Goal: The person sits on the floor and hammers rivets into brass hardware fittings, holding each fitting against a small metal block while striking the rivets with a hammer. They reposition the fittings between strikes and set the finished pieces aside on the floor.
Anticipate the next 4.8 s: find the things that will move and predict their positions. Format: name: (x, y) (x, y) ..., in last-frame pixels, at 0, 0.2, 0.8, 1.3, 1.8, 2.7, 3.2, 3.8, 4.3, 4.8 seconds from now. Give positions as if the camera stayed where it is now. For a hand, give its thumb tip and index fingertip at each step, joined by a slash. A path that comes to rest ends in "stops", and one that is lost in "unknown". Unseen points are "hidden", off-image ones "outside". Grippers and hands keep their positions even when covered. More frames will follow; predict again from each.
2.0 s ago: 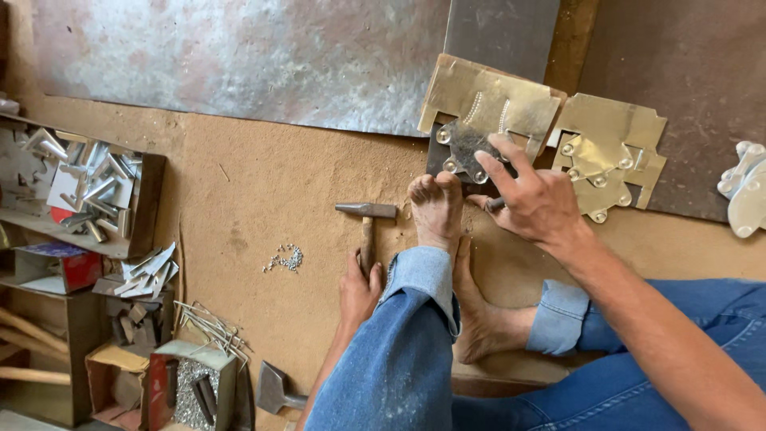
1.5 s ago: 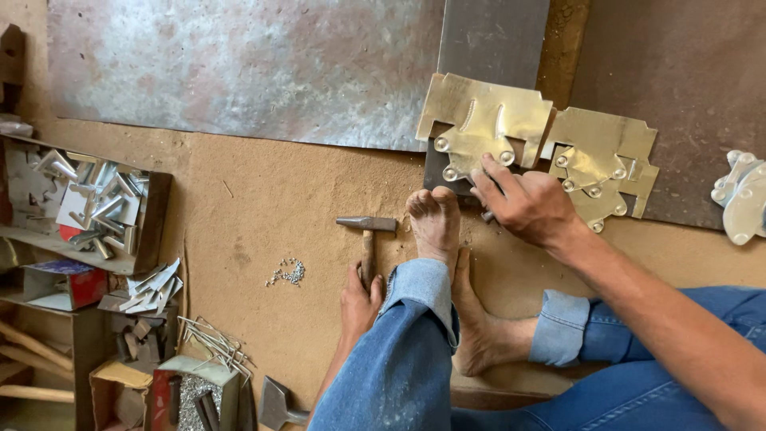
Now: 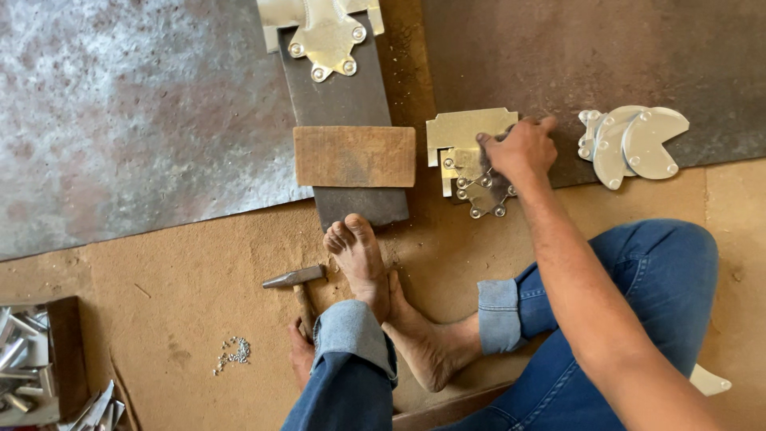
hammer with wooden handle: (302, 299) (303, 299) (307, 298) (307, 298) (309, 298) (312, 298) (313, 297) (313, 298) (295, 301) (325, 256)
dark steel punch: hidden hidden (483, 161) (449, 168) (477, 159) (443, 146) (404, 242) (398, 244) (378, 152) (378, 144)
brass plate fitting with star-shaped tab: (470, 141) (476, 137) (391, 155) (371, 166) (368, 170) (370, 169) (364, 172) (361, 169) (362, 180) (362, 180)
left hand: (308, 333)/(286, 325) (312, 332)/(291, 324) (326, 322)/(305, 312) (326, 322)/(306, 313) (330, 330)/(318, 322) (336, 337)/(331, 333) (335, 335)/(330, 331) (336, 334)/(328, 335) (319, 353)/(319, 357) (319, 310)/(307, 304)
right hand: (481, 138)/(522, 135) (508, 127)/(530, 125) (448, 150)/(464, 153) (414, 154)/(428, 160) (461, 128)/(465, 137) (416, 146)/(429, 144) (386, 237)/(383, 211) (391, 232)/(388, 226) (371, 159)/(372, 160) (375, 158)/(373, 156)

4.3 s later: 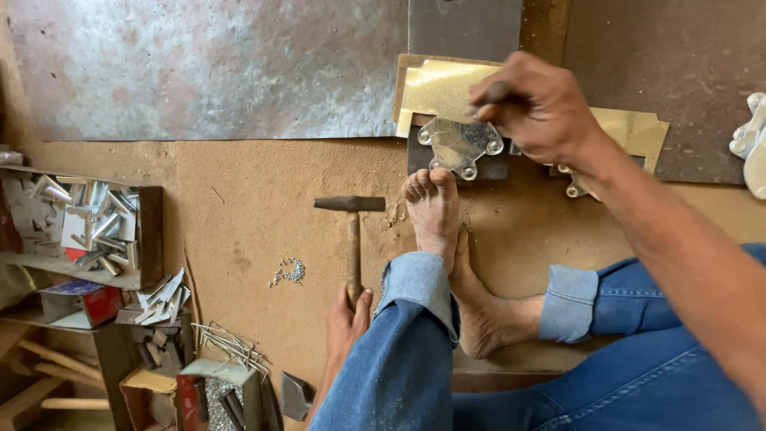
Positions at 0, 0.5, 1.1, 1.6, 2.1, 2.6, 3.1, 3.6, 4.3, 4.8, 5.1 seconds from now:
hammer with wooden handle: (353, 239) (404, 202) (437, 143) (446, 141) (432, 144) (433, 141) (440, 130) (440, 114) (449, 100) (447, 100) (454, 106)
dark steel punch: (494, 96) (490, 87) (486, 106) (482, 112) (484, 104) (482, 100) (483, 94) (481, 87) (481, 80) (483, 77) (486, 76)
left hand: (367, 295)/(365, 298) (388, 255)/(375, 245) (421, 215)/(402, 207) (421, 215)/(400, 206) (418, 210)/(396, 193) (419, 205)/(396, 193) (422, 202)/(402, 192) (423, 198)/(402, 188) (426, 189)/(403, 185) (427, 185)/(403, 174) (434, 181)/(409, 176)
right hand: (482, 103)/(484, 104) (482, 104)/(481, 102) (490, 120)/(477, 116) (489, 117)/(470, 106) (490, 113)/(469, 105) (487, 106)/(465, 96) (485, 105)/(464, 91) (485, 92)/(472, 89) (488, 100)/(464, 71) (478, 89)/(473, 79) (483, 76)/(478, 74)

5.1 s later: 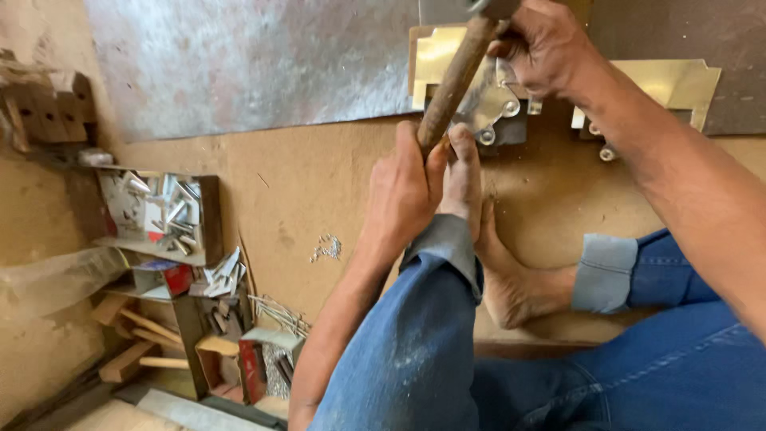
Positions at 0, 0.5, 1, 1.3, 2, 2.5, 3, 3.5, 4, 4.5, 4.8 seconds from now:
hammer with wooden handle: (461, 66) (432, 115) (462, 91) (459, 84) (455, 81) (450, 76) (446, 76) (463, 46) (463, 39) (405, 128) (395, 121)
dark steel punch: (503, 36) (494, 54) hidden hidden hidden (491, 52) (492, 45) (496, 36) (499, 30) (492, 16) (463, 56)
left hand: (445, 143)/(421, 140) (437, 163)/(424, 157) (453, 140)/(431, 128) (448, 142)/(430, 136) (446, 138)/(431, 126) (453, 124)/(431, 115) (452, 122)/(431, 114) (456, 108)/(434, 110) (463, 97)/(437, 96) (420, 170)/(407, 176) (404, 173)/(392, 174)
right hand: (500, 37)/(494, 35) (493, 74)/(474, 52) (491, 82)/(481, 68) (500, 72)/(476, 63) (492, 69)/(479, 58) (507, 60)/(475, 44) (504, 59)/(478, 42) (503, 47)/(483, 14) (494, 43)/(496, 39) (472, 29)/(481, 35) (456, 79)/(457, 74)

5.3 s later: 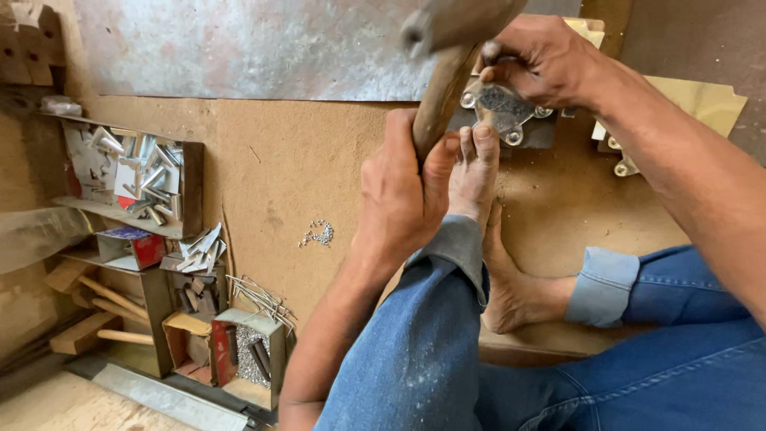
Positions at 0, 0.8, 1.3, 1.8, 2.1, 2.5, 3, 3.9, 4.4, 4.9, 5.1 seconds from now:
hammer with wooden handle: (446, 78) (443, 60) (452, 43) (466, 33) (460, 31) (469, 47) (457, 51) (437, 99) (449, 82) (460, 60) (464, 59)
dark steel punch: (491, 55) (495, 45) (501, 38) (507, 27) (510, 26) (517, 21) (516, 17) (503, 56) (498, 56) (502, 46) (502, 47)
left hand: (450, 132)/(430, 114) (443, 117)/(424, 116) (451, 113)/(424, 112) (460, 106)/(430, 103) (457, 103)/(429, 101) (464, 97)/(431, 97) (470, 80)/(434, 79) (441, 163)/(422, 153) (453, 141)/(431, 127) (454, 129)/(428, 123) (456, 128)/(427, 124)
right hand: (488, 71)/(481, 56) (488, 67)/(488, 62) (495, 60)/(496, 50) (498, 51)/(512, 40) (494, 48)/(503, 40) (502, 39)/(499, 29) (510, 31)/(513, 32) (493, 77)/(485, 59) (492, 68)/(485, 65) (490, 74)/(498, 59) (496, 65)/(500, 52)

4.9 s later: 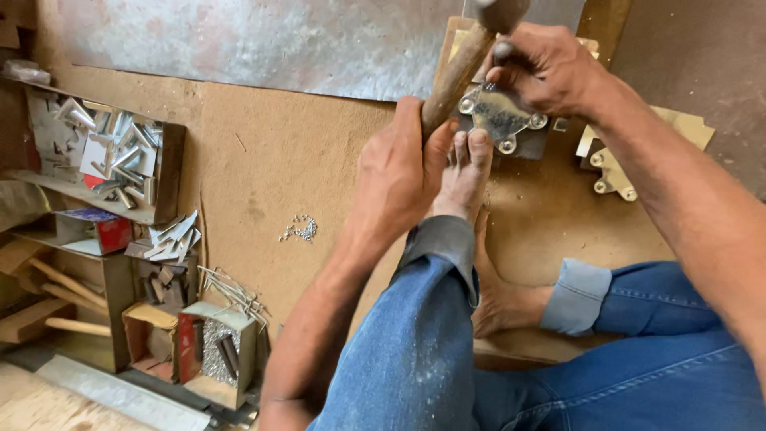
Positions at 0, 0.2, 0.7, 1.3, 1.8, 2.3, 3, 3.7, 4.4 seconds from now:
hammer with wooden handle: (467, 60) (470, 59) (475, 49) (474, 35) (472, 24) (462, 35) (463, 46) (481, 38) (383, 189)
dark steel punch: (502, 55) (501, 57) (506, 50) (512, 37) (515, 30) (524, 19) (518, 29) (550, 6) (587, 120)
left hand: (455, 127)/(430, 119) (457, 126)/(428, 120) (458, 117)/(429, 114) (462, 101)/(432, 96) (464, 87)/(432, 85) (458, 99)/(434, 93) (469, 93)/(440, 86) (469, 115)/(447, 102) (393, 219)/(386, 227)
right hand: (488, 81)/(497, 67) (494, 73)/(498, 60) (492, 65)/(499, 55) (495, 60)/(504, 54) (495, 50)/(504, 53) (499, 31)/(507, 36) (499, 46)/(502, 54) (523, 15)/(530, 23) (548, 95)/(559, 92)

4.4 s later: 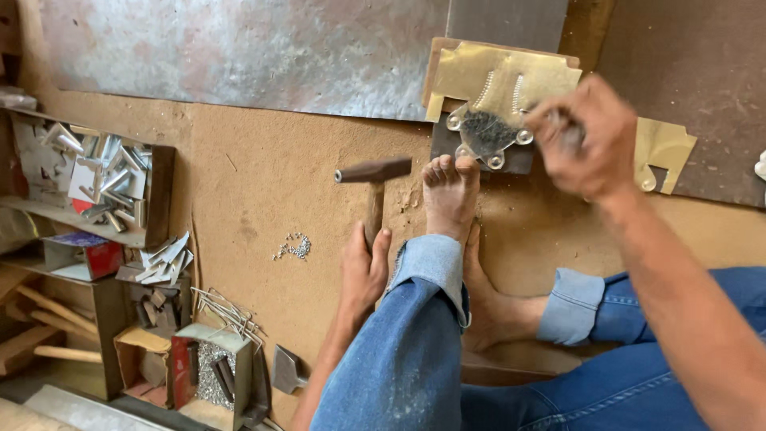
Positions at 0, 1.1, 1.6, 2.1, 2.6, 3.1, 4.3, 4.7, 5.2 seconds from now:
hammer with wooden handle: (375, 204) (369, 225) stops
dark steel punch: (570, 134) (588, 108) (601, 118) (612, 128) (621, 136) (735, 149) (518, 52) (588, 17) (478, 95)
brass plate fitting with star-shaped tab: (498, 98) (496, 100) (505, 20) outside outside hidden hidden hidden hidden
brass plate fitting with star-shaped tab: (652, 150) (652, 150) (652, 150) (652, 150) (636, 159) (666, 168) (495, 94) stops
left hand: (386, 233)/(379, 241) (382, 248)/(375, 250) (382, 249)/(376, 252) stops
right hand: (531, 111)/(542, 107) (554, 97)/(570, 100) unknown

